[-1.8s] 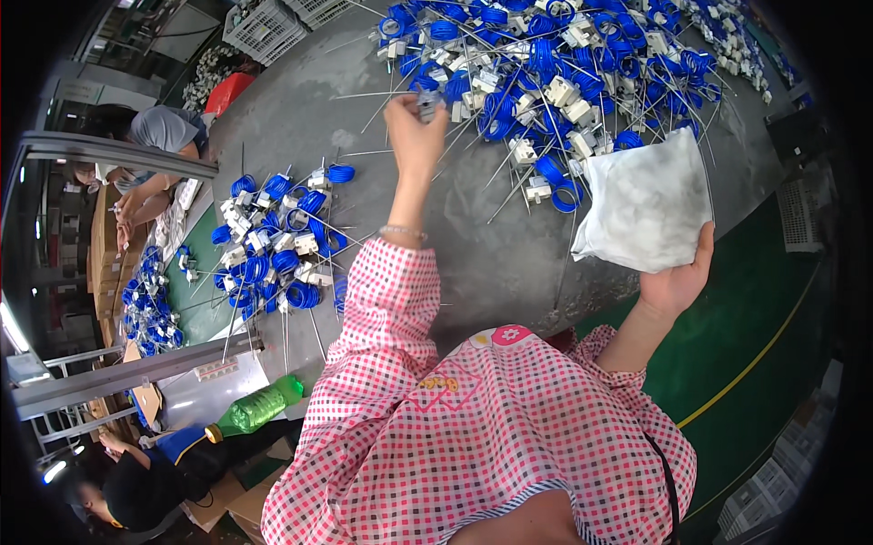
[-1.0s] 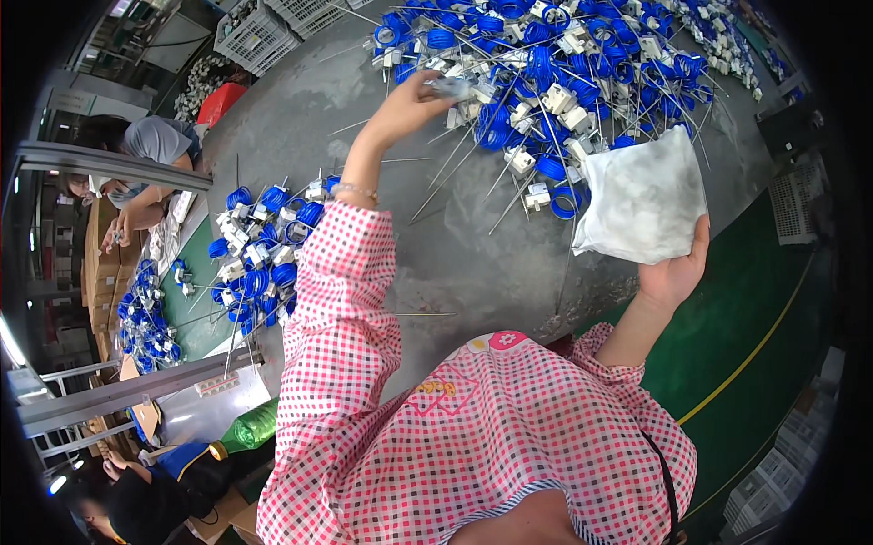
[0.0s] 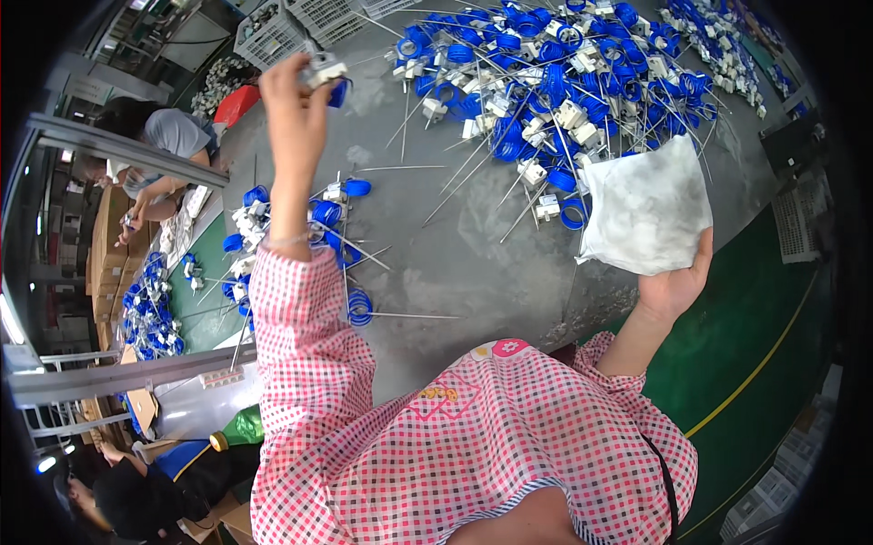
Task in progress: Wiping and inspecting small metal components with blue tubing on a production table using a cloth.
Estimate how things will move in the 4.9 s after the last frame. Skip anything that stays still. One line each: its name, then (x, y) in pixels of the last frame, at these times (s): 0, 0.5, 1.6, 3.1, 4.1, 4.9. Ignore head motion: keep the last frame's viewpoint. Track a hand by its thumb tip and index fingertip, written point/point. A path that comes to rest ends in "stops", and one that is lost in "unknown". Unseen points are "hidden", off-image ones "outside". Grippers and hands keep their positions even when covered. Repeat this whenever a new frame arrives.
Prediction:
white wiping cloth: (645, 208) (562, 251) (496, 320) (469, 361) (488, 348) (498, 329)
metal component with blue coiled tubing: (327, 78) (383, 323) (450, 344) (393, 343) (402, 330) (455, 332)
left hand: (333, 86)/(317, 60) (334, 373)/(333, 309) (472, 358)/(427, 352) (416, 360)/(377, 342) (379, 356)/(384, 316) (471, 351)/(441, 319)
right hand: (705, 234)/(689, 195) (611, 273)/(577, 223) (489, 356)/(487, 311) (472, 397)/(460, 358) (523, 332)/(505, 306) (499, 353)/(491, 315)

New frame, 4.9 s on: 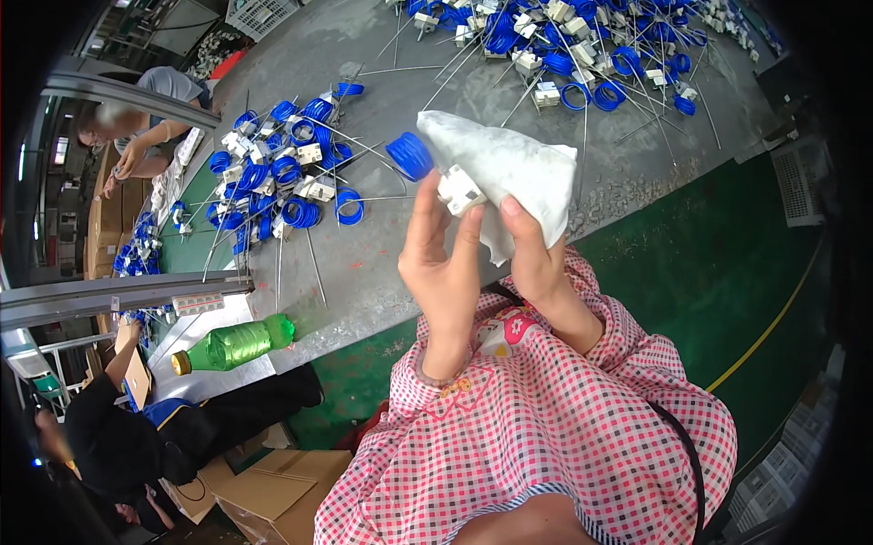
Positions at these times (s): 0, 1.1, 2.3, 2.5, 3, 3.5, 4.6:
white wiping cloth: (507, 170) (491, 173) (506, 189) (523, 160) (498, 171) (487, 165) (510, 166)
metal component with blue coiled tubing: (457, 188) (447, 199) (427, 185) (413, 188) (428, 196) (431, 198) (454, 203)
left hand: (479, 211)/(440, 173) (456, 222)/(421, 184) (439, 208)/(408, 180) (421, 211)/(395, 179) (404, 213)/(415, 183) (413, 212)/(426, 189) (434, 209)/(442, 200)
right hand: (513, 198)/(497, 158) (485, 222)/(481, 182) (528, 170)/(514, 146) (557, 147)/(544, 117) (549, 186)/(501, 143) (484, 218)/(492, 164) (493, 202)/(499, 157)

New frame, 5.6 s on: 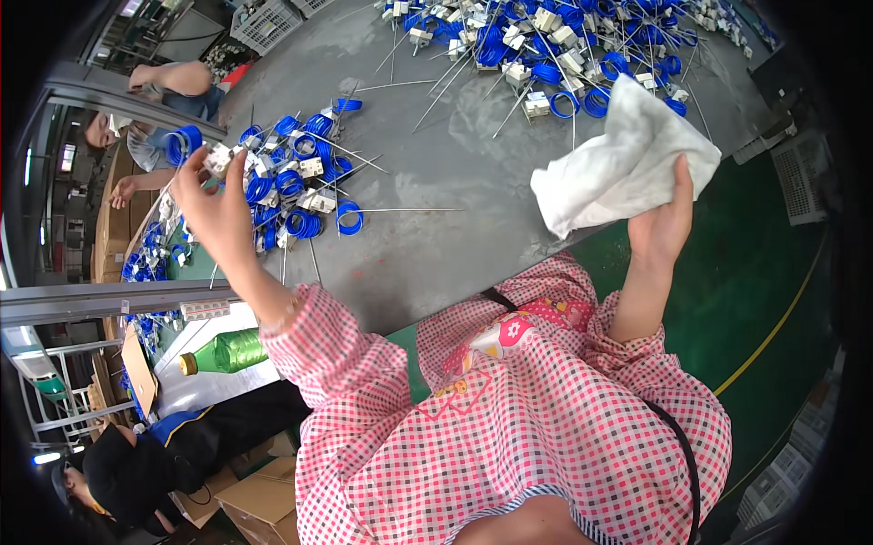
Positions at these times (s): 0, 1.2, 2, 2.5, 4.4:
white wiping cloth: (621, 166) hidden (627, 139) (532, 183) (518, 184)
metal component with blue coiled tubing: hidden outside (360, 102) (381, 194) (444, 226)
left hand: (242, 158)/(210, 154) outside (304, 135)/(307, 125) (363, 261)/(350, 228) (455, 239)/(417, 208)

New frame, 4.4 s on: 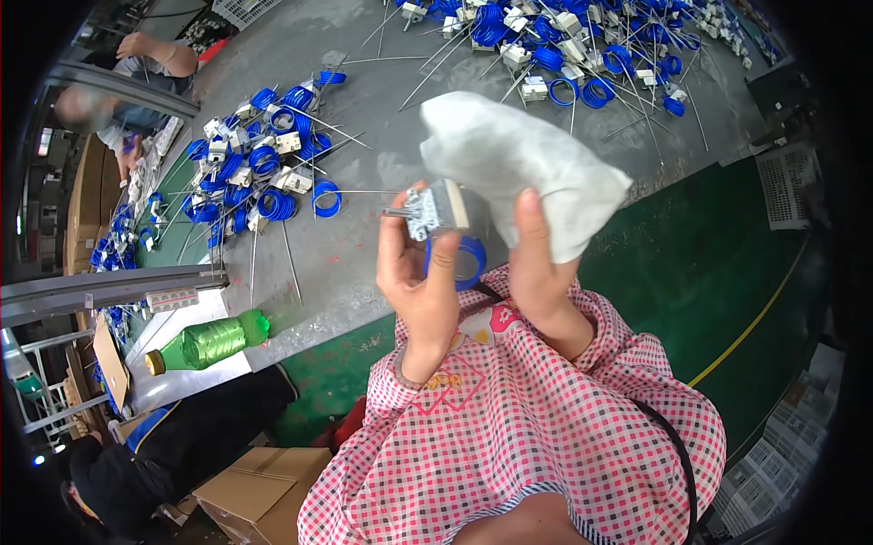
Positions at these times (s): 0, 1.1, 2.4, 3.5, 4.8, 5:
white wiping cloth: (525, 170) (494, 195) (549, 168) (477, 181) (475, 183) (447, 195)
metal component with blue coiled tubing: (439, 211) (408, 202) (352, 175) (418, 197) (393, 205) (389, 209)
left hand: (452, 226)/(410, 190) (429, 215)/(383, 186) (331, 198)/(329, 171) (423, 209)/(416, 190) (373, 219)/(383, 196) (383, 216)/(393, 197)
right hand: (527, 201)/(544, 154) (520, 207)/(512, 163) (586, 153)/(585, 137) (463, 220)/(454, 187) (484, 195)/(483, 159) (445, 232)/(437, 196)

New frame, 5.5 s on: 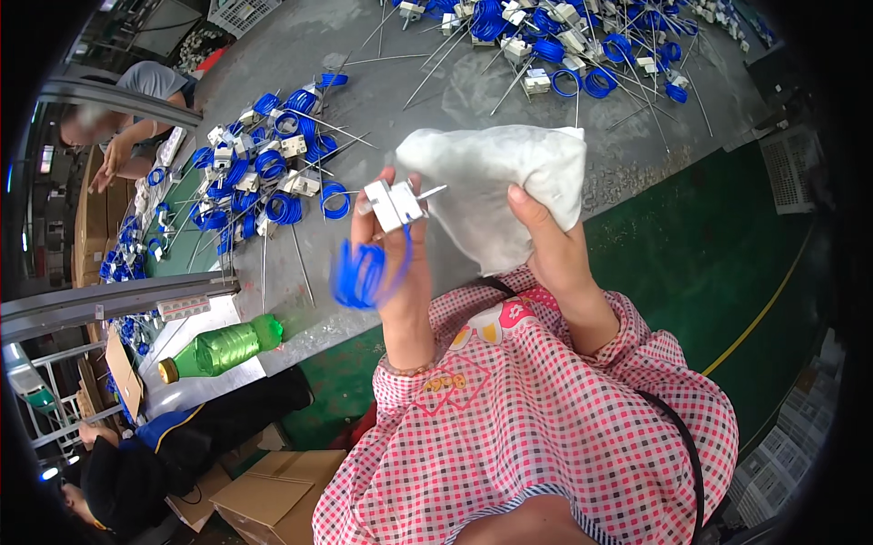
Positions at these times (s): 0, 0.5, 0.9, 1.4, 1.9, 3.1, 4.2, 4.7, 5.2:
metal component with blue coiled tubing: (396, 206) (447, 248) (453, 248) (460, 247) (461, 251) (462, 244) stops
left hand: (385, 225)/(366, 185) (448, 262)/(455, 248) (443, 265)/(459, 249) (450, 265)/(463, 246) (448, 266)/(460, 246) (448, 263)/(461, 241) stops
right hand: (517, 191)/(515, 146) (528, 205)/(513, 154) (472, 227)/(463, 189) (474, 217)/(473, 154) (474, 217)/(477, 155) (476, 220)/(473, 164) (476, 224)/(479, 157) (477, 219)/(478, 156) (480, 215)/(481, 155)

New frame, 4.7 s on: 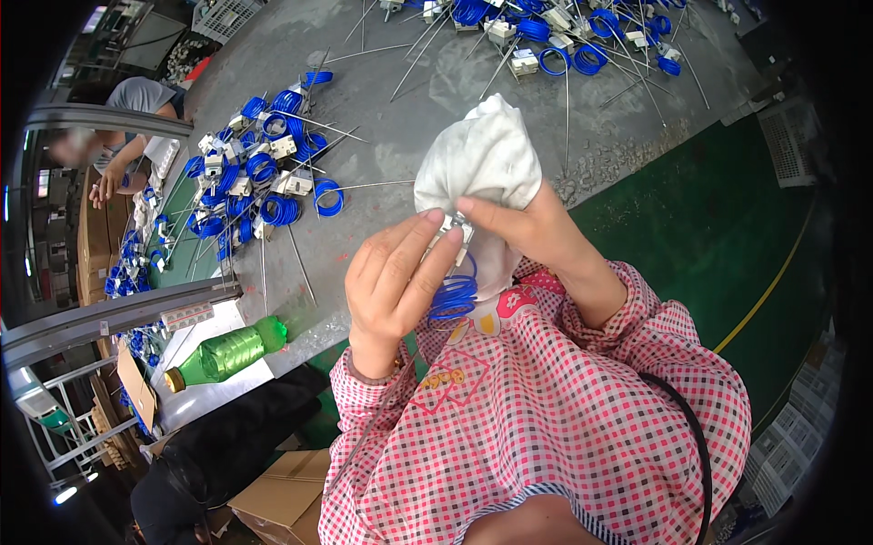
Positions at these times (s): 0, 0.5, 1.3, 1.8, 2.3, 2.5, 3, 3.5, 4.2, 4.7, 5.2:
white wiping cloth: (480, 163) (483, 161) (488, 161) (540, 132) (716, 196) (722, 239) (681, 275) (695, 234) (694, 220) (703, 236) (712, 213)
metal component with blue coiled tubing: (454, 229) (456, 230) (459, 236) (164, 151) (167, 138) hidden hidden hidden hidden hidden hidden
metal component with blue coiled tubing: hidden hidden hidden hidden hidden hidden (395, 6) (412, 37) (478, 60) (407, 43) (391, 94)
left hand: (439, 251)/(451, 229) (439, 249)/(451, 227) (442, 251)/(455, 229) (160, 188)/(147, 145) (176, 164)/(164, 141) outside (397, 14)/outside (422, 43)/(391, 48) (484, 72)/(458, 63) (404, 23)/(393, 33) (420, 114)/(386, 79)
right hand: (469, 205)/(466, 141) (471, 202)/(469, 140) (476, 193)/(474, 137) (603, 110)/(562, 81) (756, 175)/(779, 153) (747, 230)/(755, 227) (712, 288)/(705, 276) (722, 256)/(716, 241) (722, 243)/(715, 228) (725, 260)/(721, 247) (740, 237)/(733, 220)

